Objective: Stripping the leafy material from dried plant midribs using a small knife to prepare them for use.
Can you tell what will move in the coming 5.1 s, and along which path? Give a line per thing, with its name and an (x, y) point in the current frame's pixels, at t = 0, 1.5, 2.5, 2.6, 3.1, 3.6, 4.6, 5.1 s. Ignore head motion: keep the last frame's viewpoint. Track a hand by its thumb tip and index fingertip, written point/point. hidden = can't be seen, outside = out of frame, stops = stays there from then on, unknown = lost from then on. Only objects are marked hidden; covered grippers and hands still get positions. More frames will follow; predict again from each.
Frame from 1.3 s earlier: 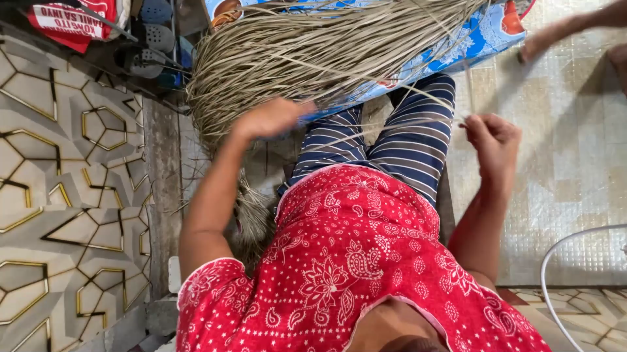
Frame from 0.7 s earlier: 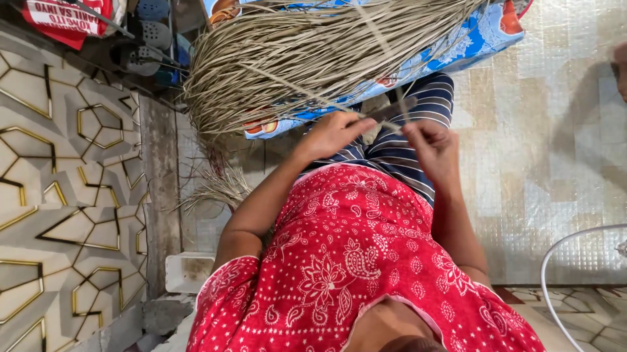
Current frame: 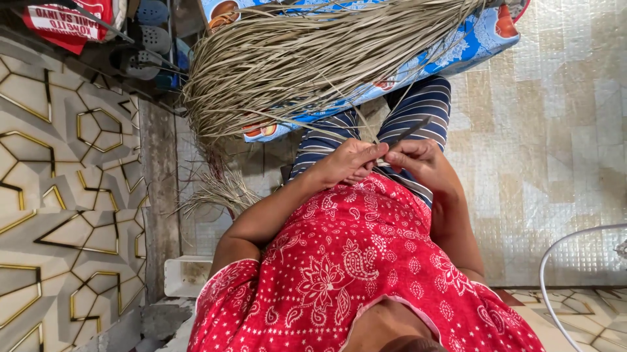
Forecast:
small knife: (394, 142) (374, 125) (370, 133) (377, 132) (398, 143) (397, 133) (416, 141) (425, 144)
small bunch of dried leaf strips: (362, 119) (351, 143) (382, 105) (368, 120) (358, 128) (367, 119) (441, 94) (406, 153)
left hand: (385, 143)/(370, 166) (381, 136)/(370, 148) (364, 157)/(343, 164) (370, 147)/(350, 155) (391, 157)/(369, 161) (383, 145)/(373, 167) (337, 168)/(330, 168) (418, 177)/(429, 148)
right hand: (385, 156)/(387, 166) (399, 145)/(395, 150) (398, 142)/(394, 132) (385, 151)/(383, 141) (390, 160)/(391, 161) (398, 154)/(399, 153) (453, 127)/(454, 132) (415, 159)/(422, 152)

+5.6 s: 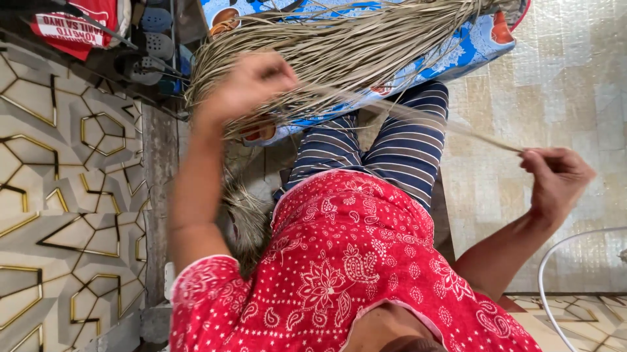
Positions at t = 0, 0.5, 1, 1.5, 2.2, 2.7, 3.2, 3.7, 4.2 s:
small knife: (412, 130) (402, 117) (394, 104) (360, 78) (392, 114) (385, 110) (348, 97) (347, 92) (383, 114)
small bunch of dried leaf strips: (411, 115) (434, 68) (396, 95) (383, 103) (408, 102) (407, 95) (384, 115) (389, 120) (391, 102)
left hand: (292, 83)/(294, 85) (214, 25)/outside (408, 121)/(412, 119) (385, 96)/(387, 98) (411, 142)/(413, 136) (411, 132)/(410, 131) (382, 101)/(373, 122) (378, 103)/(370, 117) (404, 136)/(399, 140)
right hand: (524, 147)/(531, 147) (471, 117)/(474, 115) (400, 152)/(400, 149) (429, 145)/(433, 140) (409, 141)/(411, 136) (408, 146)/(408, 144) (429, 174)/(428, 176) (452, 175)/(452, 179) (395, 152)/(395, 154)

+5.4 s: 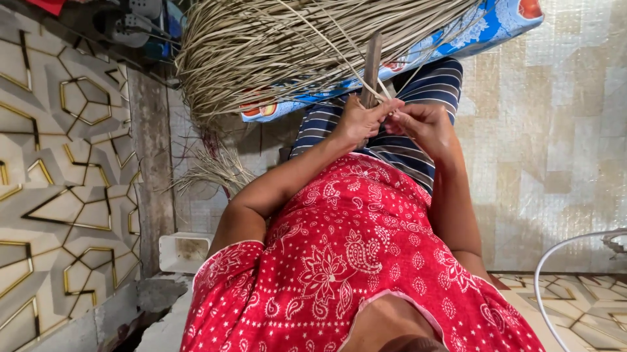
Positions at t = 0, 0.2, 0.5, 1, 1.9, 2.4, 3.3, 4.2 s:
small knife: (370, 80) (373, 83) (358, 77) (318, 51) (374, 120) (398, 107) hidden (403, 105)
small bunch of dried leaf strips: (364, 78) (367, 78) (365, 81) (359, 77) (401, 71) (373, 81) (413, 86) (375, 88)
left hand: (399, 101)/(389, 113) (400, 104)/(392, 114) (389, 95)/(384, 102) (356, 59)/(345, 74) (361, 127)/(358, 141) (389, 113)/(384, 136) (349, 105)/(352, 118) (391, 107)/(376, 130)
right hand: (384, 115)/(381, 118) (392, 125)/(389, 129) (395, 132)/(392, 132) (407, 132)/(402, 133) (408, 114)/(409, 114) (390, 124)/(389, 125) (425, 127)/(423, 131) (395, 133)/(396, 138)

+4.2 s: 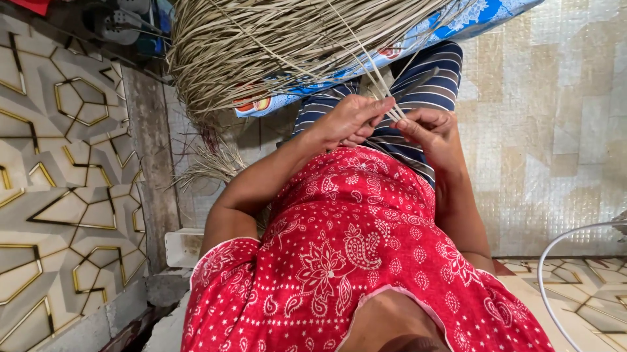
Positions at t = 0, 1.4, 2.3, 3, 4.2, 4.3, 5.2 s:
small knife: (402, 93) (404, 96) (284, 49) hidden hidden hidden (332, 79)
small bunch of dried leaf strips: (372, 76) (352, 79) (349, 81) (370, 74) (376, 62) (382, 62) (374, 64)
left hand: (389, 96)/(375, 121) (393, 106)/(379, 129) (296, 24)/(290, 56) (394, 114)/(389, 123) (335, 2)/(319, 27) outside/(280, 5) (359, 104)/(353, 104)
right hand: (395, 122)/(395, 128) (384, 115)/(385, 122) (417, 140)/(416, 141) (390, 112)/(389, 118) (422, 131)/(418, 133) (425, 126)/(421, 128) (401, 104)/(399, 103)

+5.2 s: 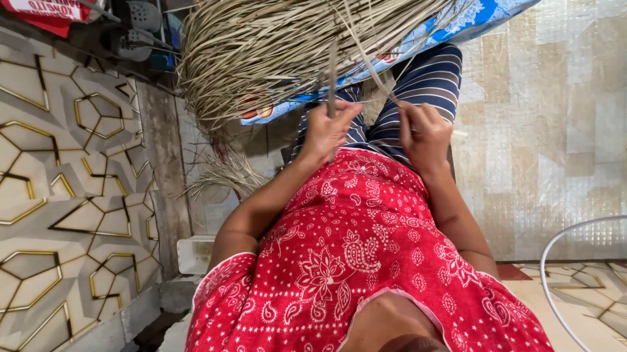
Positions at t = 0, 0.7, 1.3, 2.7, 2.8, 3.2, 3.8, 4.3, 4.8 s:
small knife: (332, 86) (371, 77) (372, 73) (391, 99) (398, 97) (408, 103) (305, 73) (349, 89) (386, 103)
small bunch of dried leaf strips: (372, 70) (363, 73) (363, 64) (379, 67) (377, 65) (377, 73) (377, 82) (391, 70) (371, 78)
left hand: (359, 110)/(353, 110) (390, 100)/(380, 111) (393, 94)/(387, 110) (399, 109)/(389, 128) (400, 104)/(393, 124) (400, 109)/(396, 127) (321, 44)/(325, 74) (384, 109)/(380, 119) (387, 106)/(383, 132)
right hand: (401, 109)/(399, 108) (387, 110)/(386, 107) (395, 106)/(389, 116) (398, 108)/(398, 112) (397, 111)/(396, 117) (397, 121)/(396, 126) (419, 129)/(418, 133) (410, 114)/(411, 119) (396, 126)/(398, 130)

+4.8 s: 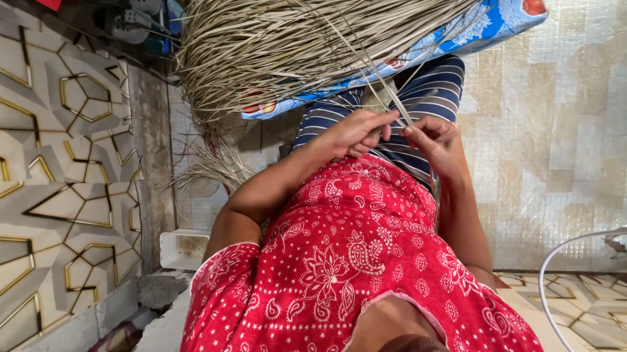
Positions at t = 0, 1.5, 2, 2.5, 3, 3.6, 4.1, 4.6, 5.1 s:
small knife: (394, 106) hidden (278, 54) (351, 97) (387, 101) (332, 80) (266, 55) (398, 96) (354, 117)
small bunch of dried leaf strips: (380, 80) (381, 86) (387, 79) (411, 72) (379, 82) (369, 91) (351, 83) (372, 86) (370, 94)
left hand: (395, 109)/(388, 134) (366, 88)/(356, 121) (280, 31)/(289, 66) (367, 111)/(347, 117) (388, 111)/(370, 130) (358, 89)/(350, 123) (267, 22)/(269, 68) (392, 108)/(377, 130) (368, 98)/(355, 128)
right hand: (401, 129)/(402, 134) (405, 135)/(406, 141) (434, 135)/(430, 138) (420, 115)/(420, 119) (391, 123)/(390, 129) (398, 138)/(398, 142) (421, 143)/(419, 145) (391, 124)/(391, 132) (392, 136)/(393, 141)

